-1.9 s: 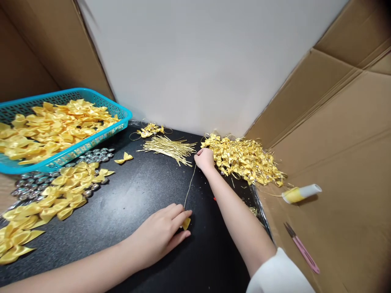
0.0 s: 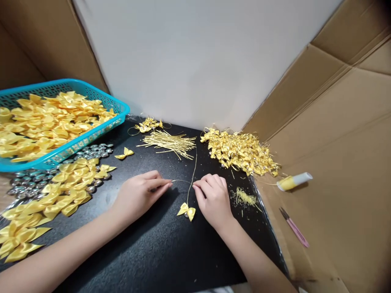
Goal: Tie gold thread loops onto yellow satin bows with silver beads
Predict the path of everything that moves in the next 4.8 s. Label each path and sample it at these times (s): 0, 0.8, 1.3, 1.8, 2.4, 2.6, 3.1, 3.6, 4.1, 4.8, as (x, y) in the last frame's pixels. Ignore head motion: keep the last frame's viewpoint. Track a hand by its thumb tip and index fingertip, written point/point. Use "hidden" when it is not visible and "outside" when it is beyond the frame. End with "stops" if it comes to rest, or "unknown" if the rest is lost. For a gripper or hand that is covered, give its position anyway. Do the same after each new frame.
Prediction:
gold cord piece: (181, 181) (180, 222) (192, 190) (181, 196) (182, 194) (182, 194) (186, 189) (184, 198) (174, 204) (176, 204)
left hand: (172, 184)/(172, 187) (176, 193)/(177, 197) (171, 189)/(169, 188) (171, 189)/(168, 190) (170, 187)/(170, 189) (169, 189)/(171, 190) (180, 189)/(176, 201) (182, 189)/(182, 200) (186, 192)/(180, 193) (185, 191)/(180, 197)
right hand: (196, 185)/(193, 189) (197, 198)/(192, 193) (225, 194)/(210, 186) (192, 198)/(194, 198) (192, 199)/(194, 200) (193, 197)/(194, 199) (199, 195)/(198, 202) (190, 206)/(194, 205) (182, 205)/(187, 207) (187, 201)/(193, 206)

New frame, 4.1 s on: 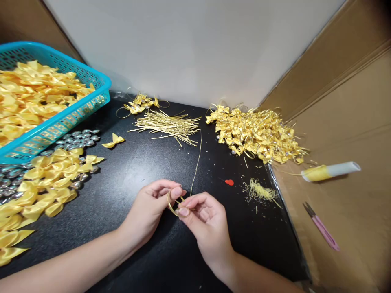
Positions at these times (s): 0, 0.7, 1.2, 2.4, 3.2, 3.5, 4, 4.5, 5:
gold cord piece: (170, 206) (173, 206) (176, 212) (177, 217) (177, 218) (175, 219) (178, 217) (183, 214) (195, 205)
left hand: (185, 191)/(179, 190) (183, 192)/(179, 195) (185, 202)/(179, 199) (186, 200)/(179, 197) (180, 200)/(185, 204) (179, 202)/(185, 204) (181, 202)/(185, 205) (185, 205)/(185, 202) (183, 204)/(182, 209)
right hand: (179, 209)/(186, 210) (186, 204)/(195, 208) (192, 199)/(198, 203) (190, 203)/(184, 209) (188, 204)/(181, 207) (187, 205)/(182, 199) (191, 203)/(185, 208) (193, 201)/(189, 211) (200, 196)/(197, 204)

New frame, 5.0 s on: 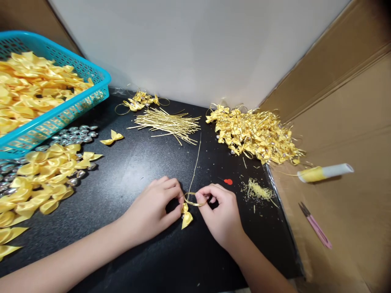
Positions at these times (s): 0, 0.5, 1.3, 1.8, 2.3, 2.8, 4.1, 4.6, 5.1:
yellow satin bow with silver bead: (186, 215) (184, 195) (185, 197) (184, 191) (185, 193) (187, 165) (193, 72) (181, 76) (184, 79)
gold cord piece: (194, 203) (185, 210) (185, 211) (185, 192) (180, 200) (182, 166) (184, 84) (178, 85) (173, 87)
thin sewing thread: (197, 161) (197, 161) (197, 161) (197, 161) (197, 161) (197, 161) (226, 60) (213, 60) (214, 75)
left hand: (182, 203)/(181, 207) (182, 193)/(178, 190) (191, 203)/(186, 204) (184, 195)/(180, 201) (178, 200)/(181, 204) (189, 169)/(180, 177) (194, 83)/(187, 95) (182, 80)/(176, 91) (185, 87)/(175, 93)
right hand: (200, 195)/(196, 203) (192, 204)/(187, 207) (193, 201)/(188, 208) (187, 201)/(186, 186) (187, 192)/(184, 190) (194, 165)/(191, 170) (297, 38)/(270, 67) (308, 33)/(274, 68) (330, 26)/(299, 78)

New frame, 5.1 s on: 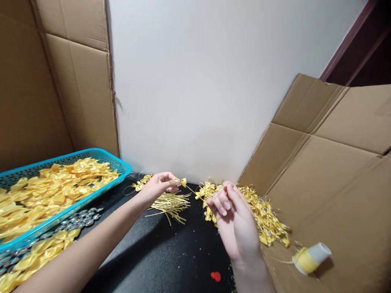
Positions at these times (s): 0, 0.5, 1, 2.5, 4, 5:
yellow satin bow with silver bead: (181, 181) (178, 176) (174, 175) (190, 187) (190, 187) (188, 184)
gold cord piece: (174, 181) (170, 171) (164, 172) (180, 185) (177, 181) (178, 185)
thin sewing thread: (193, 191) (191, 190) (187, 193) (197, 193) (192, 208) (191, 204)
left hand: (182, 182)/(175, 184) (178, 178)/(175, 176) (176, 176)/(171, 178) (190, 185)/(185, 190) stops
right hand: (229, 182)/(228, 195) (227, 193)/(226, 191) (198, 193)/(199, 190) (207, 181)/(207, 176) (198, 194)/(192, 199) (195, 193)/(191, 192)

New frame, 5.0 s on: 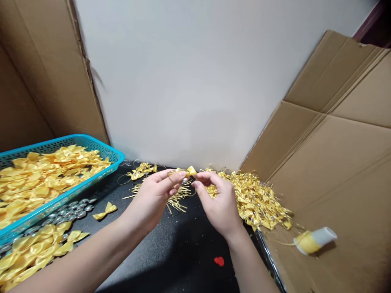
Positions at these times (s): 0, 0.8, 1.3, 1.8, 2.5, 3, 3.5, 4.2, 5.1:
yellow satin bow with silver bead: (186, 173) (188, 173) (186, 178) (189, 186) (189, 186) (188, 178) (192, 174) stops
gold cord piece: (175, 174) (181, 175) hidden hidden hidden (182, 169) (182, 167) (186, 176) (186, 169)
thin sewing thread: (191, 194) (196, 182) (198, 174) (213, 183) (218, 186) (200, 194) (188, 200) (190, 204) (188, 200)
left hand: (189, 174)/(186, 179) (188, 175)/(185, 177) (189, 177)/(187, 178) (191, 185)/(187, 189) (190, 185)/(184, 189) (189, 176)/(185, 176) (192, 180)/(186, 176) (190, 181)/(188, 181) (188, 178)/(185, 177)
right hand: (196, 182)/(191, 181) (191, 179)/(189, 173) (215, 172)/(209, 174) (251, 166)/(248, 168) (264, 169)/(263, 170) (192, 184)/(186, 177) (193, 184)/(191, 190) (195, 187)/(193, 194) (192, 184)/(192, 188)

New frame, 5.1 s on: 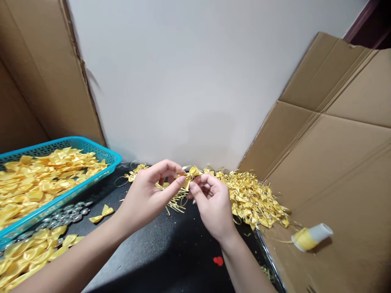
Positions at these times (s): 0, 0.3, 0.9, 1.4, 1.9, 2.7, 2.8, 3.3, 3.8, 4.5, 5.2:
gold cord piece: (184, 169) (185, 169) (183, 164) (178, 176) (183, 175) (178, 174) (179, 172) (182, 176) (177, 179) (172, 175) (172, 174)
left hand: (185, 178)/(182, 178) (186, 179)/(184, 177) (182, 177)/(185, 178) (182, 179)/(182, 181) (182, 178)/(180, 177) (187, 179)/(179, 185) (185, 178)/(177, 180) (183, 179)/(185, 179) (186, 179)/(186, 182) (186, 176)/(183, 187) (187, 179)/(183, 190)

